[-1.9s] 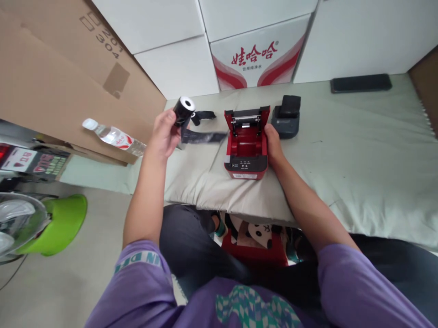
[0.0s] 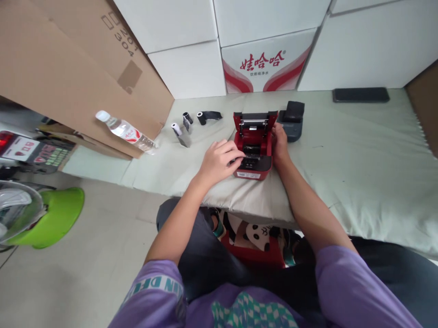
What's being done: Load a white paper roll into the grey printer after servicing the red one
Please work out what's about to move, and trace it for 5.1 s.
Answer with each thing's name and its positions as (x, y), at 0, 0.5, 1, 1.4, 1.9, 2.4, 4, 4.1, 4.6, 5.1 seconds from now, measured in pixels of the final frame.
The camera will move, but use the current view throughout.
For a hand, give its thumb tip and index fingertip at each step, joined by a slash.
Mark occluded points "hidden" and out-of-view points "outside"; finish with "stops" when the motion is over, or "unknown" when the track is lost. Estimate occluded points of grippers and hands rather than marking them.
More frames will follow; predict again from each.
red and black printer: (254, 153) (253, 154) (252, 153) (252, 152) (252, 152) (252, 153) (253, 106) stops
small grey printer: (291, 125) (291, 125) (291, 125) (291, 125) (291, 125) (291, 125) (291, 125) (291, 125) (287, 123) (272, 129)
left hand: (241, 157)/(244, 158) (240, 165)/(245, 166) (240, 159)/(243, 160) (240, 157)/(241, 139) (239, 155)/(242, 151) (241, 159)/(244, 150) (246, 131)/(242, 116) (241, 148)/(239, 134) (247, 173)/(241, 164) (243, 152)/(244, 155)
right hand: (276, 124)/(266, 126) (278, 124)/(267, 128) (273, 128)/(268, 132) (268, 135)/(265, 123) (265, 138)/(260, 128) (266, 140)/(262, 129) unknown

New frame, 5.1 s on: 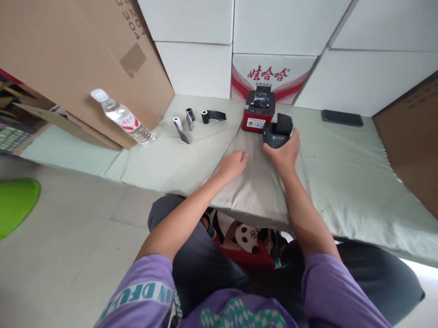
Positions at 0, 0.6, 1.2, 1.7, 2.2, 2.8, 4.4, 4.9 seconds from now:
small grey printer: (276, 135) (246, 152) (248, 154) (251, 154) stops
left hand: (246, 154)/(245, 157) (234, 142)/(238, 141) (235, 144)/(237, 141) (238, 145)/(240, 144) (238, 144)/(239, 144) (238, 144)/(239, 145) (235, 149)/(241, 146) (229, 161)/(240, 149)
right hand: (263, 145)/(293, 127) (238, 156)/(264, 135) (264, 138)/(259, 151) (267, 136)/(261, 148) unknown

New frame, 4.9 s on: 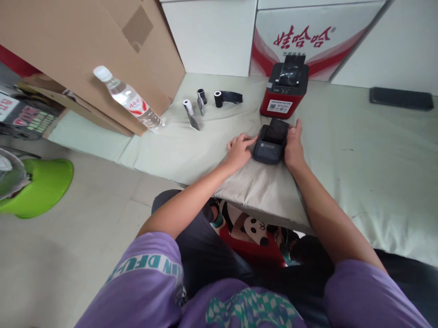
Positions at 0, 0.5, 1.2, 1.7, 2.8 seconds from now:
left hand: (243, 151)/(257, 138) (246, 147)/(257, 138) (245, 145)/(258, 138) (259, 134)/(266, 131) (264, 132)/(272, 134)

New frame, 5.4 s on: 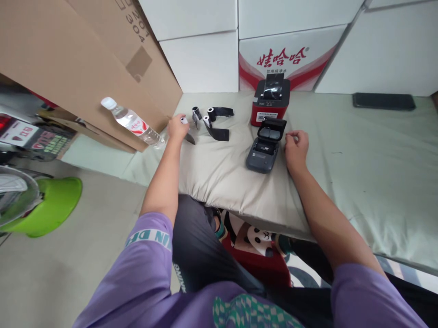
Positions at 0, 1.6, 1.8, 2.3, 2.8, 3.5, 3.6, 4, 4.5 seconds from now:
small grey printer: (264, 153) (264, 153) (263, 154) (261, 156) (261, 156) (262, 154) (263, 153) (264, 150) (299, 126)
white paper roll: (184, 124) (267, 146) (268, 147) hidden hidden hidden hidden hidden hidden
left hand: (187, 125)/(185, 116) (264, 143)/(263, 149) (266, 146)/(266, 150) (254, 155)/(262, 137) (246, 155)/(253, 148) (243, 171)/(249, 156) (241, 172)/(250, 157) (238, 170)/(248, 150) (239, 175)/(249, 158)

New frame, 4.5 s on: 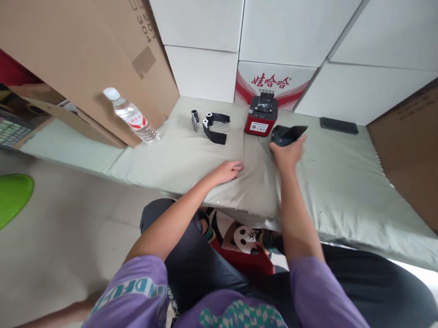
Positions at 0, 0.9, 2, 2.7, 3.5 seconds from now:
red and black printer: (261, 116) (262, 116) (259, 150) stops
small grey printer: (283, 138) (298, 137) stops
left hand: (234, 176)/(242, 162) (255, 110)/(257, 110) (245, 147)/(245, 136) (245, 148)/(247, 137) (231, 140)/(239, 137)
right hand: (268, 144)/(299, 134) (267, 114)/(266, 110) unknown

